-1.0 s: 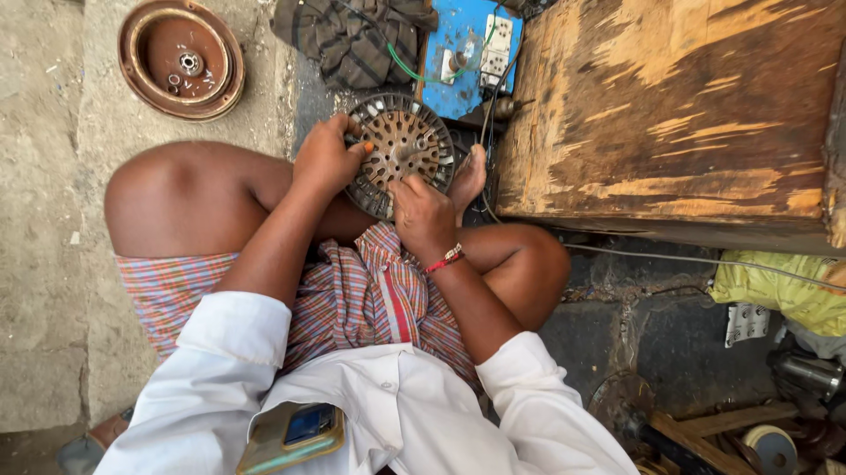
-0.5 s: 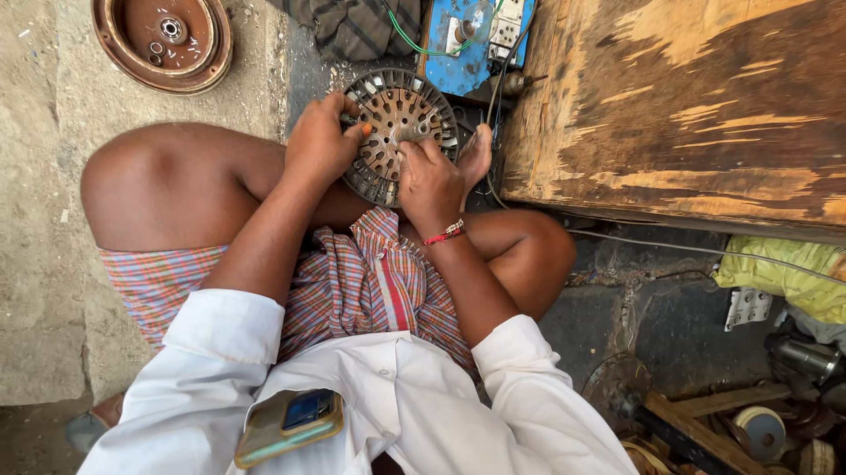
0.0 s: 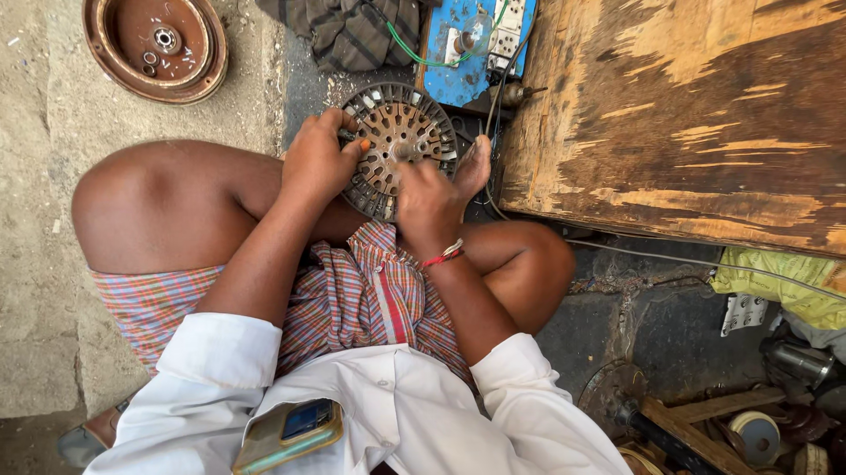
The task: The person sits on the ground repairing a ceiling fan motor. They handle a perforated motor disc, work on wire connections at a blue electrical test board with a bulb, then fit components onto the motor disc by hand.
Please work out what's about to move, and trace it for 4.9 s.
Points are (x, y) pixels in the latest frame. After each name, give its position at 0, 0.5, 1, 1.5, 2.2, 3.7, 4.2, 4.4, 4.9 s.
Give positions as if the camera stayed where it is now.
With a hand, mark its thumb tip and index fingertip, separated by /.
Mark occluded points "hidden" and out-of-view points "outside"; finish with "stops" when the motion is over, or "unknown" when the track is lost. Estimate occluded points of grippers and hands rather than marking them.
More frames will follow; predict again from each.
left hand: (364, 144)/(348, 126) (365, 146)/(348, 130) (366, 144)/(349, 125) (377, 160)/(347, 127) stops
right hand: (411, 182)/(400, 166) (416, 170)/(411, 167) (413, 183)/(413, 174) (402, 189)/(398, 184) (398, 196)/(392, 188) (400, 188)/(395, 178) (405, 188)/(396, 177) (411, 187)/(398, 169) (406, 187)/(393, 171)

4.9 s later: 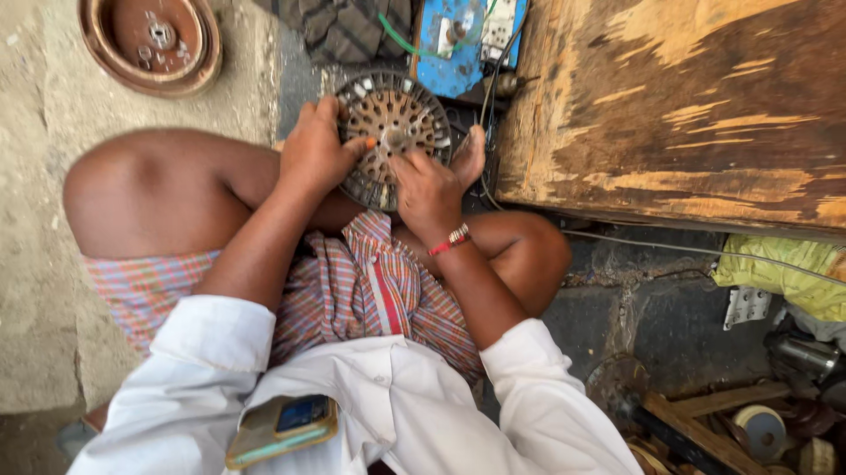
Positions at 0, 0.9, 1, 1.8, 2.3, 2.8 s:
right hand: (401, 173)/(387, 157) (392, 166)/(385, 152) (394, 163)/(390, 149) (388, 159)/(384, 140) (387, 159)/(382, 145) (453, 152)/(453, 149)

